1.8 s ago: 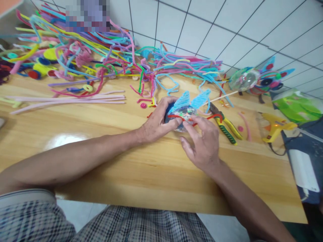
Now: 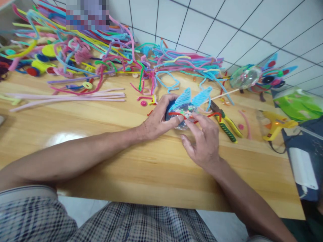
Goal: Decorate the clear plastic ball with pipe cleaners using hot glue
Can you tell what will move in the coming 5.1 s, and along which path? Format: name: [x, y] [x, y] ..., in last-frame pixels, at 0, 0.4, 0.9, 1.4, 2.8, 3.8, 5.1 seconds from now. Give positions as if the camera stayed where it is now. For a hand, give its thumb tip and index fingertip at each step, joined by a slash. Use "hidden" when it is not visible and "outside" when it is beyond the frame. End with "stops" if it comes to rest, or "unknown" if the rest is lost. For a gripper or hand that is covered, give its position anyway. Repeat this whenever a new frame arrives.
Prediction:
left hand: [184, 119]/[180, 100] [184, 119]/[181, 100] [182, 115]/[182, 101] [183, 116]/[182, 100] [181, 112]/[183, 101] [181, 112]/[183, 100] [186, 120]/[180, 97]
right hand: [183, 134]/[184, 120] [183, 134]/[183, 120] [184, 133]/[183, 119] [184, 133]/[184, 118] [184, 132]/[185, 118] [183, 133]/[184, 118] [195, 127]/[200, 113]

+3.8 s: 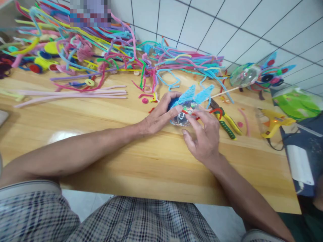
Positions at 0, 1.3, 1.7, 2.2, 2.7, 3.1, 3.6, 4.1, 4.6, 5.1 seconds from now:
red pipe cleaner: [191, 114] [189, 117] [190, 119] [190, 120] stops
left hand: [182, 109]/[184, 97] [186, 116]/[181, 94] [185, 119]/[183, 93] [186, 130]/[184, 92] [185, 128]/[184, 93] [186, 128]/[184, 93] [187, 128]/[185, 94] [187, 128]/[185, 94] [185, 125]/[187, 96] [187, 132]/[186, 95]
right hand: [184, 130]/[185, 114] [195, 124]/[200, 110] [200, 118]/[196, 117] [197, 119]/[193, 119] [197, 120]/[193, 120] [195, 120]/[191, 120] stops

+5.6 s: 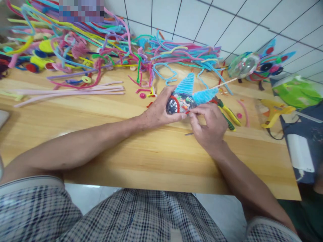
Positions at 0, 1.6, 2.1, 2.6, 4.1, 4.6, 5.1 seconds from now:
red pipe cleaner: [186, 112] [186, 105] [187, 100] [189, 102] [192, 102] [191, 103] [190, 104]
left hand: [185, 121]/[183, 88] [183, 110]/[176, 88] unknown
right hand: [189, 111]/[187, 111] [193, 108]/[193, 111] [190, 104]/[195, 105] [189, 105]/[195, 107] [191, 105]/[198, 103] [192, 105]/[195, 99] [193, 106]/[194, 99]

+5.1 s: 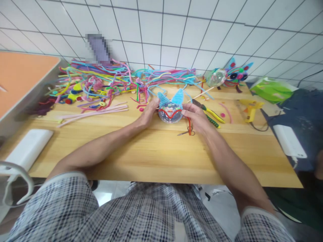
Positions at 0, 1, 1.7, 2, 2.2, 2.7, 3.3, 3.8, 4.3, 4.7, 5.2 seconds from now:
clear plastic ball with blue ears: [171, 112] [168, 113] [165, 114] [165, 113] [164, 112] [163, 112] [162, 112] [163, 112] [165, 111] [167, 112] [167, 113]
red pipe cleaner: [177, 111] [163, 122] [162, 121] [162, 120] [162, 119] [161, 119] [161, 119] [162, 118] [166, 120] [173, 114] [174, 113]
left hand: [160, 97]/[168, 100] [167, 122]/[168, 108] [167, 117]/[164, 105] [167, 116]/[163, 104] [166, 116]/[163, 104] [166, 116]/[162, 105] [165, 116]/[162, 104] [162, 118]/[162, 104] [166, 117]/[163, 108] [167, 98]/[165, 101] [169, 115]/[169, 95]
right hand: [179, 112]/[180, 107] [170, 116]/[175, 111] [170, 113]/[175, 114] [173, 114]/[174, 114] [175, 115]/[171, 116] [174, 115]/[169, 115] [175, 116]/[168, 114] [176, 116]/[168, 114] [172, 114]/[176, 115] [174, 112]/[181, 114] [175, 113]/[182, 115]

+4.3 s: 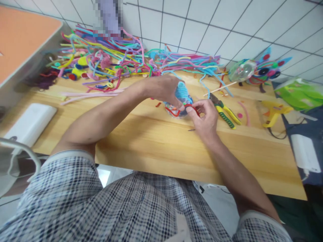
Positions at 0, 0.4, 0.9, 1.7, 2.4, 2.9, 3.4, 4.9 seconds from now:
red pipe cleaner: [179, 112] [187, 107] [190, 105] [189, 108] [193, 113] [193, 112] [193, 111] [191, 113]
yellow hot glue gun: [275, 110] [275, 110] [275, 110] [275, 110] [275, 110] [278, 108] [232, 114] [220, 126]
left hand: [180, 109]/[178, 99] [186, 88]/[182, 90] [186, 108]/[186, 84] [190, 109]/[178, 92] [190, 115]/[181, 94] [190, 116]/[181, 94] [191, 117]/[180, 94] [192, 118]/[183, 94]
right hand: [187, 107]/[191, 108] [190, 105]/[196, 108] [191, 106]/[197, 109] [188, 107]/[194, 112] [275, 119]/[304, 122] [266, 110]/[272, 110] [219, 120]/[224, 129] [211, 128]/[209, 126]

